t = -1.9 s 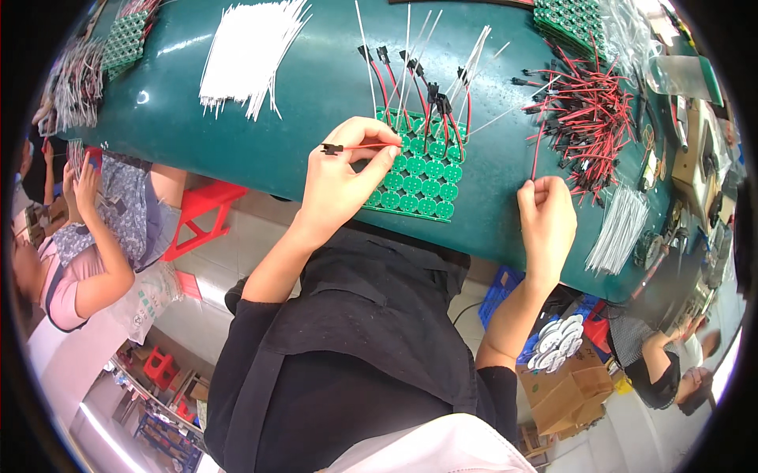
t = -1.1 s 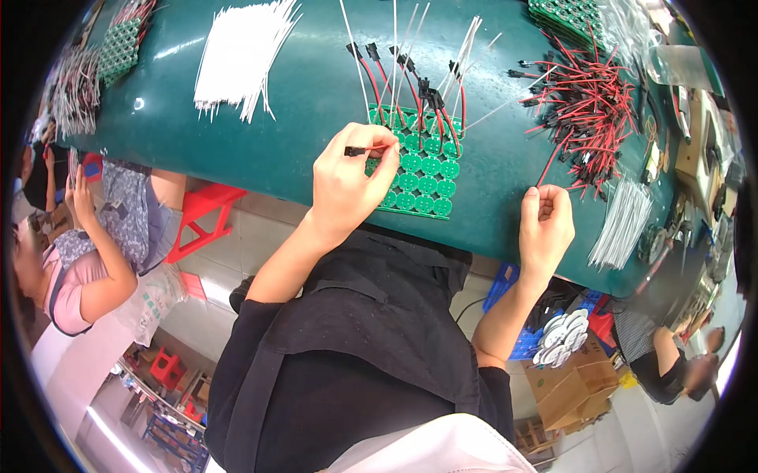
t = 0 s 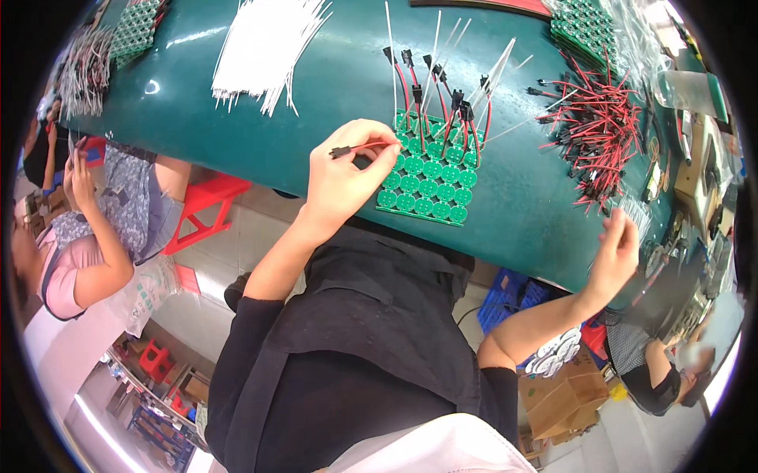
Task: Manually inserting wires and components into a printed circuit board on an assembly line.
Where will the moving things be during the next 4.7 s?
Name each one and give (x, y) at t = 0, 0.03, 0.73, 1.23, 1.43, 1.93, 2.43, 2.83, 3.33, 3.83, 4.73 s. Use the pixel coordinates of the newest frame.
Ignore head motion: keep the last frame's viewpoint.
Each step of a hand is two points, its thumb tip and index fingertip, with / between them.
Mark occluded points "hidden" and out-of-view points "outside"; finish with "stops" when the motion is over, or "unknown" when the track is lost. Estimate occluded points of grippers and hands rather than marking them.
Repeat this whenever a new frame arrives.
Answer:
red and black wire with plug: (361, 147) (361, 146) (377, 153) (393, 111) (389, 100) stops
bunch of white wires: hidden hidden hidden hidden hidden hidden (252, 52) (316, 120) (358, 126) (372, 133) (410, 126)
bunch of thin grey wires: hidden hidden hidden hidden hidden hidden (655, 282) (554, 223) (462, 165) (463, 164) (469, 156)
left hand: (394, 148)/(392, 141) (394, 148)/(392, 141) (392, 151)/(388, 149) (405, 144)/(389, 123) (402, 143)/(387, 127) (283, 55)/(266, 54) (249, 46)/(253, 52) (330, 120)/(327, 111) (378, 149)/(378, 136) (382, 150)/(380, 139) (384, 152)/(389, 131)
right hand: (614, 210)/(610, 208) (622, 218)/(618, 217) (615, 249)/(622, 254) (613, 249)/(620, 246) (617, 250)/(622, 247) (626, 250)/(629, 251) (640, 280)/(638, 269) (525, 205)/(527, 201) (410, 162)/(420, 154) (412, 159)/(421, 156) (422, 158)/(431, 149)

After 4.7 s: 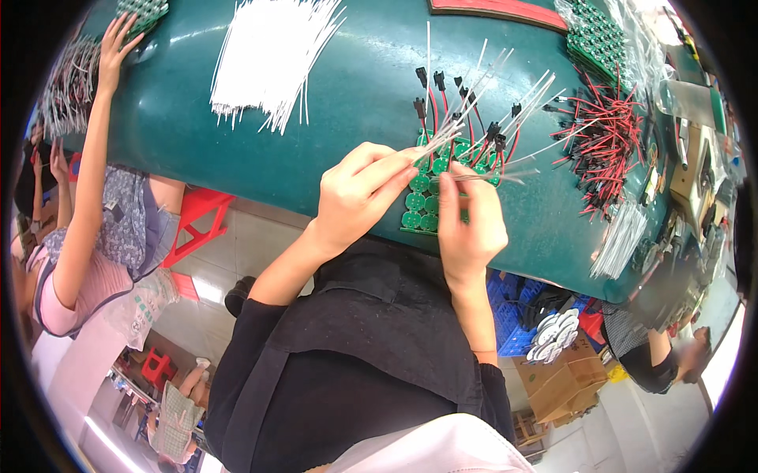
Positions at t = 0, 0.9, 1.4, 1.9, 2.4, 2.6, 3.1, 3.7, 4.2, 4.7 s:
bunch of white wires: (434, 144) (441, 165) (414, 177) (420, 175) (427, 171) (456, 159) (436, 184) (439, 184) (469, 160) (463, 181)
bunch of thin grey wires: (491, 176) (520, 181) (521, 175) (514, 174) (522, 185) (525, 189) (527, 195) hidden hidden hidden
left hand: (406, 170)/(414, 150) (426, 178)/(428, 164) (440, 181)/(438, 174) (442, 177)/(437, 172) (442, 177)/(443, 167) (444, 178)/(452, 160) (456, 184)/(460, 174) (456, 181)/(458, 174) (463, 180)/(470, 148) (475, 183)/(471, 178)
right hand: (445, 177)/(455, 169) (469, 179)/(481, 176) (468, 178)/(479, 177) (468, 179)/(478, 174) (464, 179)/(476, 175) (480, 181)/(492, 182) (477, 180)/(488, 182) (572, 210)/(578, 202) (610, 254)/(612, 258) (551, 221)/(556, 218)

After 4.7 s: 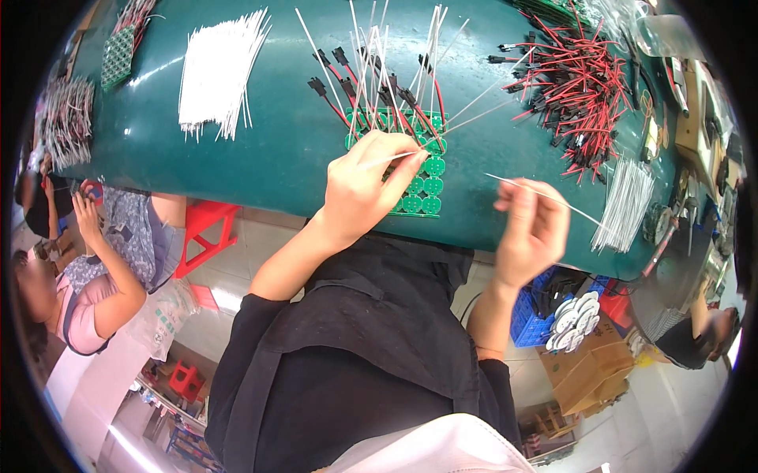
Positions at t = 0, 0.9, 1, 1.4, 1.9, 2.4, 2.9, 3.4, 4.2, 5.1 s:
single thin grey wire: (547, 196) (495, 129) (491, 129) (471, 101) stops
red and black wire with plug: hidden hidden hidden hidden (521, 174) (376, 142) (389, 140) (391, 142) hidden hidden
red and black wire with plug: hidden hidden hidden hidden hidden hidden (548, 170) (538, 185) (495, 194) (364, 148)
left hand: (420, 155)/(412, 151) (431, 157)/(434, 121) (420, 157)/(425, 130) (430, 216)/(445, 208) (425, 215)/(440, 196) (409, 159)/(408, 145) (411, 147)/(406, 141) (413, 148)/(407, 143) (437, 181)/(432, 157) (394, 146)/(392, 138)
right hand: (520, 186)/(526, 182) (451, 154)/(461, 154) (447, 149)/(455, 147) (525, 123)/(539, 137) (512, 214)/(517, 218) (552, 142)/(555, 114) (552, 168)/(560, 154) (537, 180)/(549, 170) (505, 181)/(513, 167) (546, 168)/(553, 159)

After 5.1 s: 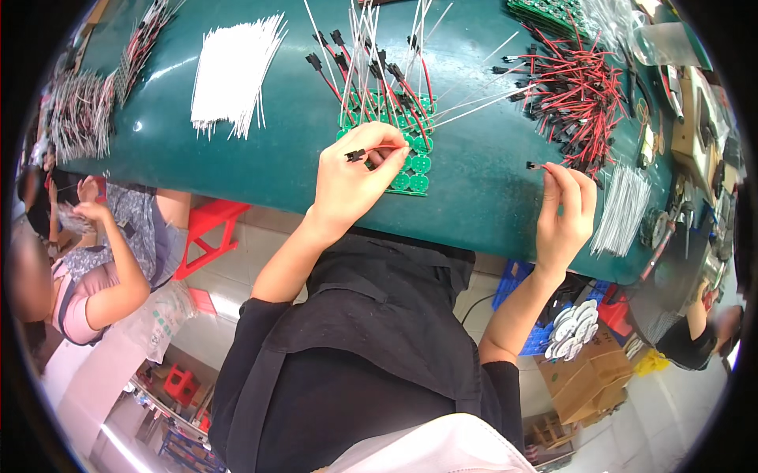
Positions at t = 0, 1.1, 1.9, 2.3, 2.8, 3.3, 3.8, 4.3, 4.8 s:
red and black wire with plug: (377, 149) (417, 111) stops
red and black wire with plug: (542, 167) (435, 173) (354, 146) (365, 154) hidden hidden hidden hidden hidden
red and black wire with plug: hidden hidden hidden hidden (539, 178) (500, 147) (502, 120) (504, 133) (519, 181)
red and black wire with plug: hidden hidden hidden hidden hidden hidden hidden (518, 137) (527, 178)
left hand: (402, 151)/(401, 143) (426, 214)/(427, 199) (382, 149)/(377, 143) (386, 148)/(382, 144) (396, 149)/(383, 146) (416, 155)/(405, 155) (425, 195)/(413, 193) (449, 227)/(446, 224) (470, 234)/(475, 221)
right hand: (546, 174)/(553, 165) (434, 190)/(439, 185) (538, 161)/(544, 151) (544, 168)/(553, 160) (566, 197)/(578, 187) (557, 197)/(569, 191) (514, 160)/(524, 163) (513, 171)/(521, 173) (505, 228)/(509, 231)

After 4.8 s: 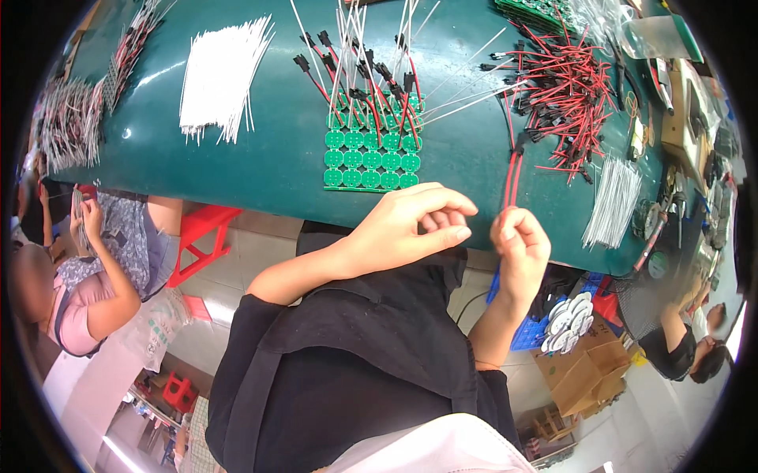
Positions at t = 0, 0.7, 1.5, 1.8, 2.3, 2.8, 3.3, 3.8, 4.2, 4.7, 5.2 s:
red and black wire with plug: (509, 177) (328, 140) (335, 156) (331, 155) (341, 146) (342, 135) hidden hidden hidden hidden hidden
red and black wire with plug: (518, 175) (501, 167) (574, 197) (567, 181) (580, 189) (559, 197) (347, 160) (295, 147) (301, 152) (304, 144) (314, 141)
left hand: (462, 232)/(467, 218) (359, 147)/(349, 137) (352, 149)/(345, 149) (353, 151)/(346, 150) (353, 148)/(348, 143) (355, 147)/(349, 139) (372, 199)/(372, 171) (334, 147)/(327, 138) (336, 146)/(330, 139) (335, 145)/(328, 136) (331, 141)/(330, 129)
right hand: (496, 225)/(501, 227) (503, 196)/(509, 201) (562, 201)/(560, 200) (563, 203)/(565, 193) (556, 209)/(562, 184) (536, 219)/(537, 201) (391, 199)/(396, 192) (457, 174)/(457, 174) (521, 189)/(513, 188) (613, 222)/(607, 215) (612, 225)/(606, 218)

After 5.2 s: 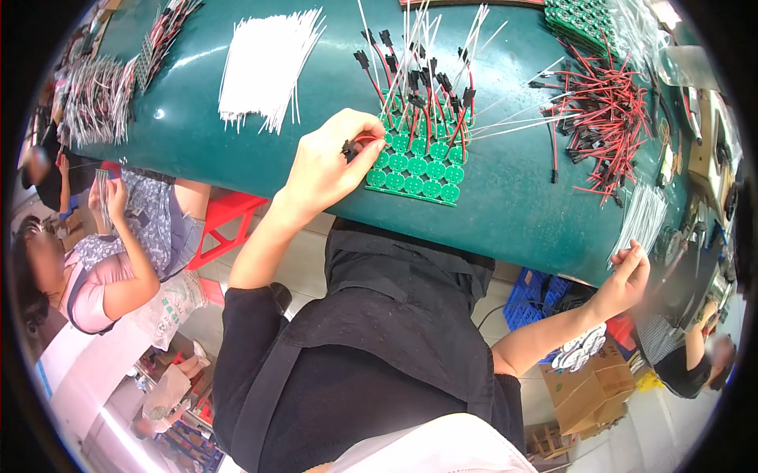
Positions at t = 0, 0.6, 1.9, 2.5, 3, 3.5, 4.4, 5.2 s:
red and black wire with plug: (361, 141) (375, 145) (396, 114) (396, 114) (396, 114) (396, 114) hidden hidden
bunch of white wires: hidden hidden hidden (255, 77) (270, 107) (330, 160) (344, 145) (311, 145)
bunch of thin grey wires: hidden hidden hidden (668, 245) (625, 232) (563, 210) (460, 153) (358, 130)
left hand: (377, 142)/(377, 130) (376, 144)/(377, 133) (286, 77)/(272, 80) (272, 71)/(267, 77) (274, 105)/(275, 94) (343, 144)/(347, 134) (380, 152)/(374, 140) (357, 151)/(354, 139)
right hand: (637, 248)/(632, 241) (644, 258)/(640, 250) (644, 249)/(646, 250) (649, 255)/(652, 249) (602, 239)/(602, 233) (523, 191)/(528, 185) (406, 155)/(411, 147) (379, 159)/(382, 137)

